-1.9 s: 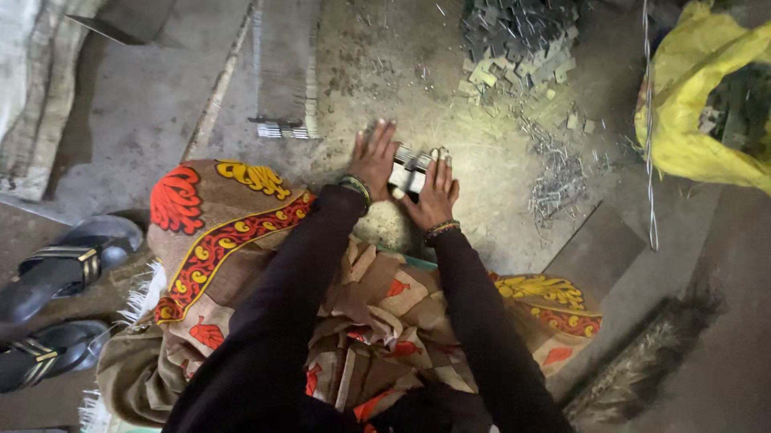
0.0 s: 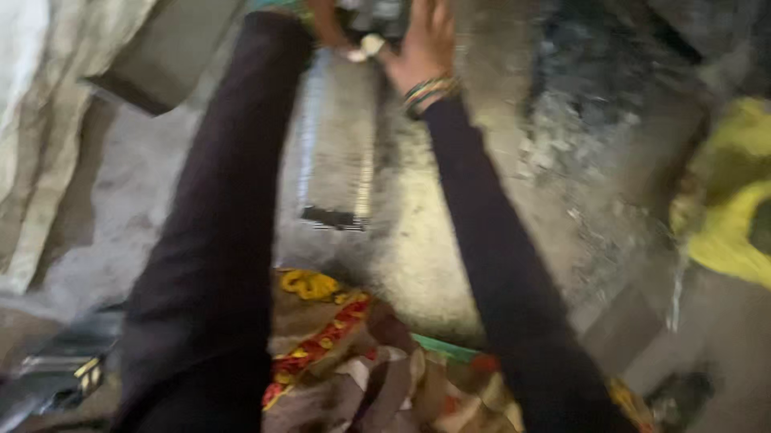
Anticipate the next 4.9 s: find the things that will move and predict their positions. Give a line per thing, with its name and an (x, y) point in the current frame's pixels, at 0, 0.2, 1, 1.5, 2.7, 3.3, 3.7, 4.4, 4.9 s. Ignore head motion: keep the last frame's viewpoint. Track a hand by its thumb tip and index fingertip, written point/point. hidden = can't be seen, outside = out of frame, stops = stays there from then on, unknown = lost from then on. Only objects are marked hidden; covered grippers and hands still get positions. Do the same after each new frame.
squared stack of metal plates: (371, 19) outside stops
pile of loose notched metal plates: (584, 102) (584, 102) (563, 71) (544, 79) (523, 77) (446, 115) (455, 108) (465, 107) (467, 129)
right hand: (375, 39)/outside (442, 123)/(470, 85) (575, 84)/(580, 47) (628, 82)/(641, 80) (591, 91)/(598, 75) (574, 43)/(585, 28) (546, 103)/(546, 80) (563, 154)/(569, 145) (532, 192)/(532, 168)

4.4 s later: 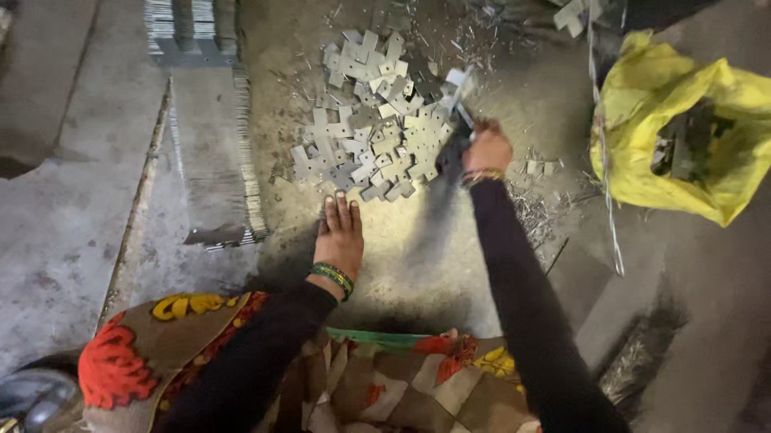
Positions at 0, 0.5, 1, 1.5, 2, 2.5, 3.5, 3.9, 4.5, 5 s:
pile of loose notched metal plates: (379, 118) (374, 136) stops
uneven bundle of notched metal plates: hidden hidden (303, 259) (306, 260) (328, 263) (328, 259) (322, 268) (330, 271) (350, 264) (344, 260)
left hand: (352, 231)/(352, 201) (341, 214)/(352, 209) (268, 217)/(322, 227) (269, 222)/(326, 229) (327, 236)/(349, 236) (320, 226)/(347, 238) (313, 236)/(339, 242) (323, 235)/(352, 239) (342, 226)/(369, 242) (335, 224)/(364, 235)
right hand: (484, 141)/(488, 131) (442, 187)/(433, 164) (384, 256)/(404, 236) (373, 225)/(400, 210) (437, 226)/(449, 194) (458, 231)/(453, 206) (469, 244)/(466, 221) (422, 240)/(420, 230) (422, 214)/(423, 198) (421, 225)/(427, 209)

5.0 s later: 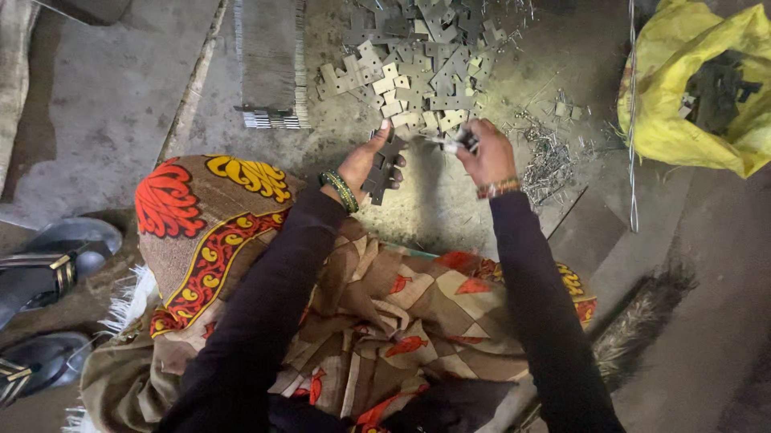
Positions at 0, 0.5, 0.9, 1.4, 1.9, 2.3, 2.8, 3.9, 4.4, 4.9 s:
uneven bundle of notched metal plates: (383, 165) (391, 181) (381, 178) (372, 159) (379, 168) (378, 162) (378, 165) (375, 164) (362, 144) (357, 138)
left hand: (383, 122)/(404, 147) (396, 137)/(398, 150) (376, 124)/(407, 152) (365, 115)/(394, 139) (365, 118)/(402, 144) (373, 120)/(400, 140) (373, 121)/(398, 144) (368, 118)/(389, 131) (355, 112)/(366, 125) (359, 110)/(367, 118)
right hand: (456, 153)/(464, 138) (438, 173)/(441, 152) (442, 137)/(441, 131) (438, 169)/(451, 158) (442, 179)/(467, 163) (451, 160)/(449, 153) (471, 181)/(489, 173) (455, 145)/(457, 129) (433, 132)/(441, 125) (465, 90)/(459, 70)

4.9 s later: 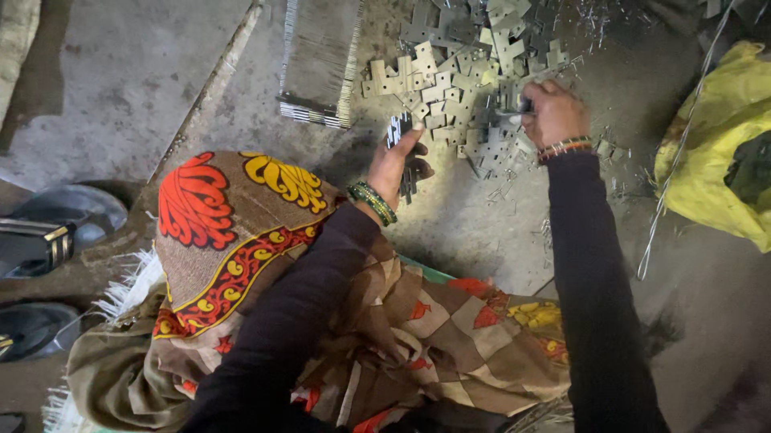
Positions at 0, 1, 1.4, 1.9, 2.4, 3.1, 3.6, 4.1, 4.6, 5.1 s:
uneven bundle of notched metal plates: (405, 154) (387, 138) (387, 130) (424, 167) (423, 166) (430, 174) (438, 200) (433, 191) (435, 213) (449, 199)
left hand: (417, 128)/(419, 133) (375, 101)/(399, 95) (379, 103)/(400, 97) (434, 134)/(445, 143) (422, 126)/(443, 141) (445, 155)/(446, 160) (463, 181)/(456, 187) (457, 171)/(450, 179) (458, 175)/(468, 199) (470, 175)/(477, 185)
right hand: (523, 121)/(524, 100) (438, 89)/(431, 52) (451, 130)/(439, 105) (481, 150)/(486, 138) (485, 175)/(505, 153) (483, 190)/(506, 188) (529, 206)/(534, 199) (510, 216)/(527, 193) (507, 181)/(513, 168) (528, 194)/(527, 190)

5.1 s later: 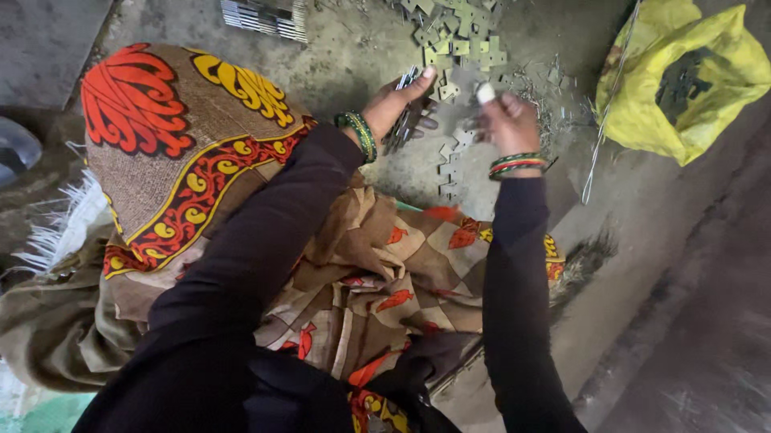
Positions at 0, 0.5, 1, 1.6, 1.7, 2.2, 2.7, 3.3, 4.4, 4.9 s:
uneven bundle of notched metal plates: (406, 108) (398, 96) (401, 97) (382, 83) (386, 78) (385, 81) (397, 98) (392, 103) (394, 89) (387, 84)
left hand: (426, 73)/(432, 94) (422, 78)/(417, 70) (422, 76)/(422, 78) (398, 51)/(404, 61) (399, 52)/(406, 58) (400, 49)/(408, 61) (409, 60)/(417, 88) (396, 56)/(408, 85) (387, 47)/(397, 64) (402, 53)/(406, 64)
right hand: (480, 113)/(478, 111) (445, 154)/(449, 147) (447, 143)/(474, 133) (420, 134)/(418, 109) (412, 144)/(401, 118) (425, 119)/(435, 92) (421, 88)/(437, 63) (413, 137)/(420, 82) (450, 94)/(458, 64) (462, 137)/(474, 115)

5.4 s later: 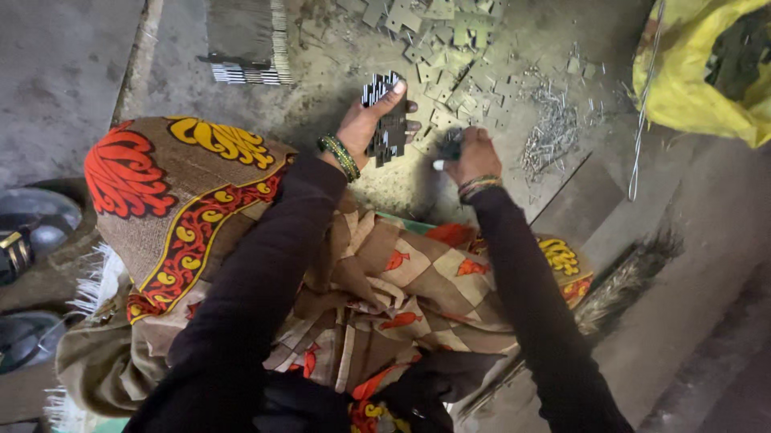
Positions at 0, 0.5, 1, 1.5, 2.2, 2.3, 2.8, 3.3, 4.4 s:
uneven bundle of notched metal plates: (387, 118) (381, 117) (385, 116) (386, 112) (380, 109) (381, 110) (381, 108) (375, 105) (397, 107)
left hand: (398, 88)/(404, 93) (398, 97)/(400, 102) (398, 91)/(401, 92) (394, 87)/(403, 91) (391, 83)/(394, 86) (387, 82)/(391, 87) (389, 82)/(397, 84) (383, 79)/(391, 81) (398, 84)/(411, 89)
right hand: (451, 162)/(468, 138) (445, 137)/(457, 115) (450, 132)/(449, 123) (499, 114)/(502, 93) (448, 118)/(460, 109) (427, 128)/(441, 107) (469, 118)/(485, 102) (469, 96)/(480, 89) (448, 91)/(452, 66)

